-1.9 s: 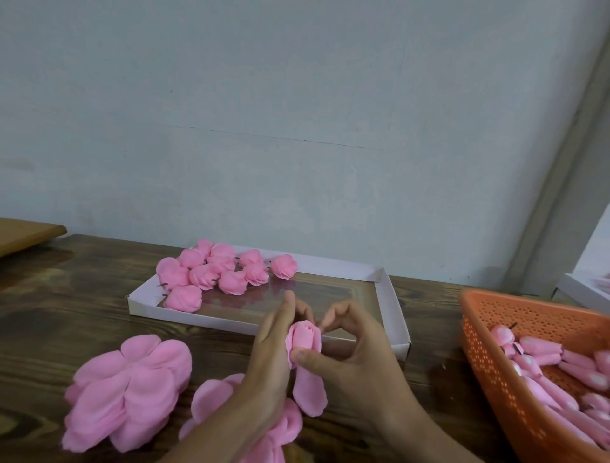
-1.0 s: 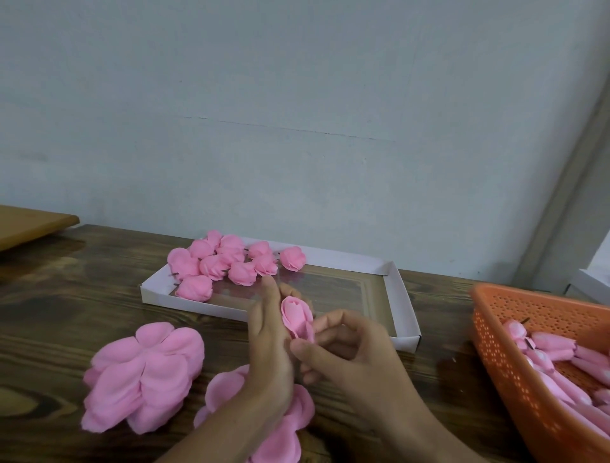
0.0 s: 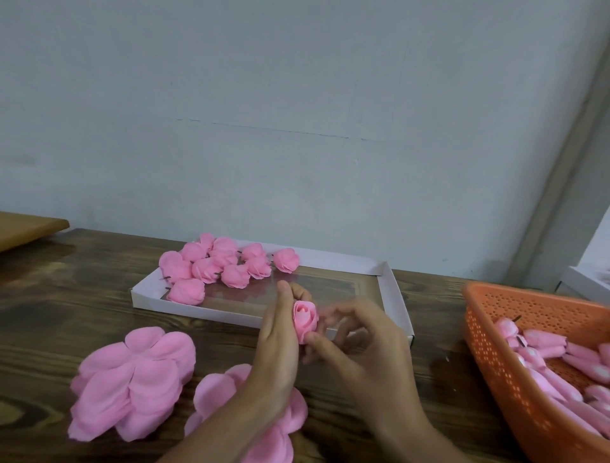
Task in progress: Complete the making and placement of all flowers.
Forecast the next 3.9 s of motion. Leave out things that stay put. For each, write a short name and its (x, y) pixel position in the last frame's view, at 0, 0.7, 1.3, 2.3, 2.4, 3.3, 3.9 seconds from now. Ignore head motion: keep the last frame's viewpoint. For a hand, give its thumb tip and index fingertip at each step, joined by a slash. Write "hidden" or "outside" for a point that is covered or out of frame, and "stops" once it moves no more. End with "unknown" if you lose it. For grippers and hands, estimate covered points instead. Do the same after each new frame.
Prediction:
pink foam rose bud: (305, 320) (324, 328) (310, 327) (258, 290) (255, 289) (264, 296) (276, 307)
pink five-petal foam sheet: (247, 413) (247, 413) (247, 413) (247, 413) (254, 408) (323, 310) (330, 336)
left hand: (286, 273)/(314, 311) (348, 361)/(339, 313) (342, 328)/(338, 339) (285, 276)/(262, 309) (282, 275)/(256, 307) (306, 296)/(295, 305) (325, 320)/(282, 326)
right hand: (306, 337)/(318, 318) (329, 336)/(325, 310) (326, 321)/(320, 312) (296, 376)/(284, 370) (273, 388)/(262, 378) (335, 331)/(349, 337) (332, 322)/(322, 323)

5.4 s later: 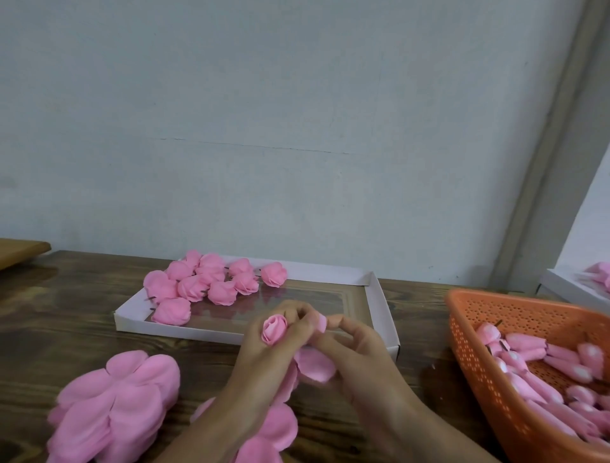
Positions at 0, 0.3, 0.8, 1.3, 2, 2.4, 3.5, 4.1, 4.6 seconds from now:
pink foam rose bud: (274, 329) (286, 335) (297, 340) (297, 339) (289, 327) (329, 307) (321, 327) (331, 324) (324, 327)
pink five-petal foam sheet: (309, 361) (313, 369) (310, 377) (312, 376) (298, 370) (313, 338) (316, 357) (321, 352) (318, 361)
left hand: (318, 313)/(315, 330) (323, 315)/(317, 332) (330, 327)/(327, 293) (335, 331)/(329, 317) (302, 315)/(306, 332) (306, 304)/(309, 312) (305, 312)/(316, 315) (308, 318)/(306, 313) (279, 293)/(307, 308)
right hand: (301, 332)/(303, 336) (311, 325)/(307, 330) (318, 315)/(325, 340) (311, 314)/(319, 339) (288, 360)/(288, 323) (320, 336)/(326, 307) (317, 346)/(318, 306) (328, 343)/(325, 319) (318, 345)/(319, 326)

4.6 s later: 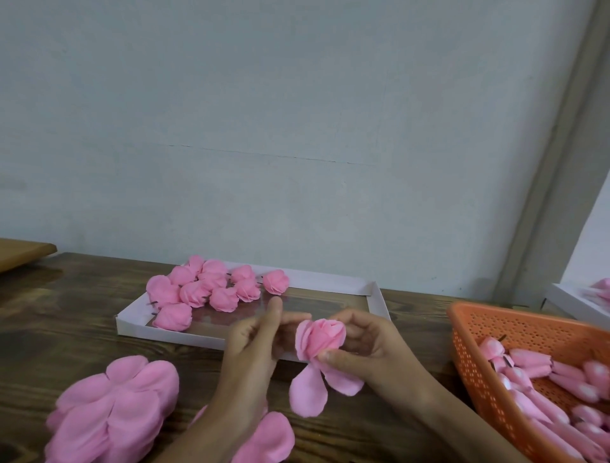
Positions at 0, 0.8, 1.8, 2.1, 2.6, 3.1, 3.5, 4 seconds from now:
pink foam rose bud: (325, 338) (268, 355) (281, 347) (282, 354) (278, 357) (285, 362) (277, 365) (278, 355)
pink five-petal foam sheet: (318, 372) (283, 397) (288, 372) (282, 370) (277, 369) (287, 372) (291, 375) (277, 367)
left hand: (281, 302)/(308, 318) (253, 307)/(286, 345) (265, 300)/(292, 345) (283, 305)/(285, 353) (280, 303)/(271, 350) (312, 322)/(304, 346) (299, 305)/(284, 330) (289, 305)/(302, 319)
right hand: (318, 356)/(321, 336) (282, 367)/(297, 360) (277, 381)/(283, 370) (283, 378)/(310, 369) (286, 368)/(295, 367) (280, 375)/(321, 339) (282, 383)/(319, 348) (280, 391)/(307, 361)

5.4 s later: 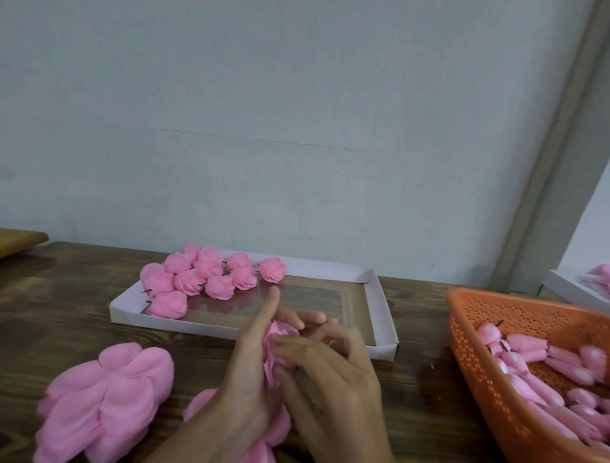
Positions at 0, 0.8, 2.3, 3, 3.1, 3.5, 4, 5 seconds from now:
pink foam rose bud: (279, 347) (278, 344) (327, 330) (330, 330) (333, 330) (328, 337) (323, 340) (319, 338)
pink five-petal foam sheet: (274, 359) (275, 355) (304, 343) (307, 344) (310, 346) (316, 346) (312, 351) (307, 349)
left hand: (290, 293)/(296, 332) (296, 304)/(307, 318) (328, 393)/(326, 309) (297, 346)/(293, 316) (299, 354)/(300, 325) (306, 333)/(295, 326) (312, 336)/(303, 325) (325, 332)/(316, 304)
right hand: (286, 354)/(277, 348) (288, 351)/(300, 349) (318, 352)/(320, 319) (325, 349)/(325, 321) (327, 344)/(326, 319) (323, 355)/(318, 325) (314, 361)/(315, 331) (313, 356)/(316, 308)

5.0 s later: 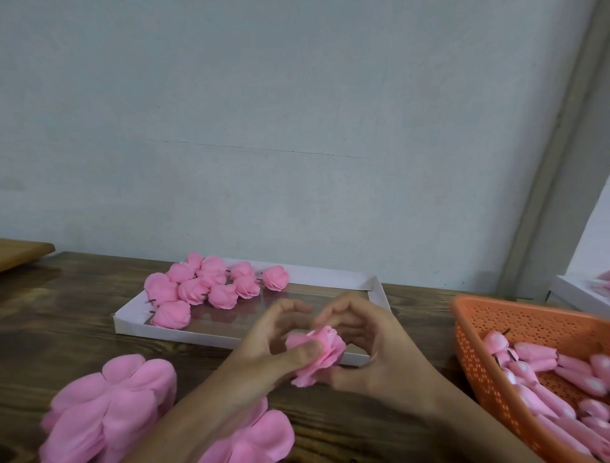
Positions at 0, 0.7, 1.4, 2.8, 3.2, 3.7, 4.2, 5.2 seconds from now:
pink foam rose bud: (322, 349) (310, 372) (306, 362) (281, 336) (282, 341) (274, 370) (298, 345) (291, 333)
pink five-petal foam sheet: (310, 361) (309, 384) (303, 372) (281, 345) (282, 348) (274, 372) (298, 350) (290, 338)
left hand: (328, 344)/(319, 315) (334, 428)/(350, 328) (326, 406)/(345, 344) (320, 345)/(308, 360) (327, 351)/(317, 358) (289, 320)/(267, 348) (303, 298)/(304, 290) (317, 317)/(338, 338)
right hand: (316, 368)/(319, 319) (311, 394)/(297, 340) (313, 378)/(294, 323) (290, 386)/(286, 319) (285, 396)/(281, 324) (270, 392)/(307, 340) (287, 375)/(288, 346) (289, 370)/(271, 339)

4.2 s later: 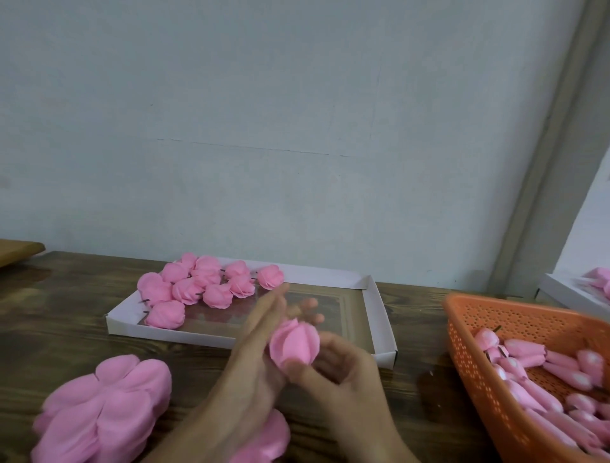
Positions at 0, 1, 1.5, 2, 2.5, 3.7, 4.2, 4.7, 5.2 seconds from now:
pink foam rose bud: (295, 344) (287, 332) (281, 331) (294, 335) (280, 334) (261, 329) (278, 339) (281, 334) (284, 329)
pink five-petal foam sheet: (294, 348) (286, 337) (283, 338) (294, 342) (278, 340) (261, 335) (278, 343) (279, 339) (282, 336)
left hand: (299, 297)/(300, 289) (313, 316)/(334, 336) (300, 307)/(307, 327) (333, 324)/(325, 330) (323, 328)/(331, 336) (300, 315)/(298, 334) (316, 320)/(321, 345) (319, 322)/(323, 342) (318, 319)/(327, 333)
right hand: (284, 374)/(285, 345) (286, 369)/(267, 338) (300, 352)/(307, 338) (298, 364)/(300, 326) (283, 366)/(269, 333) (288, 372)/(303, 329) (279, 361)/(264, 346) (284, 355)/(275, 339) (290, 359)/(278, 334)

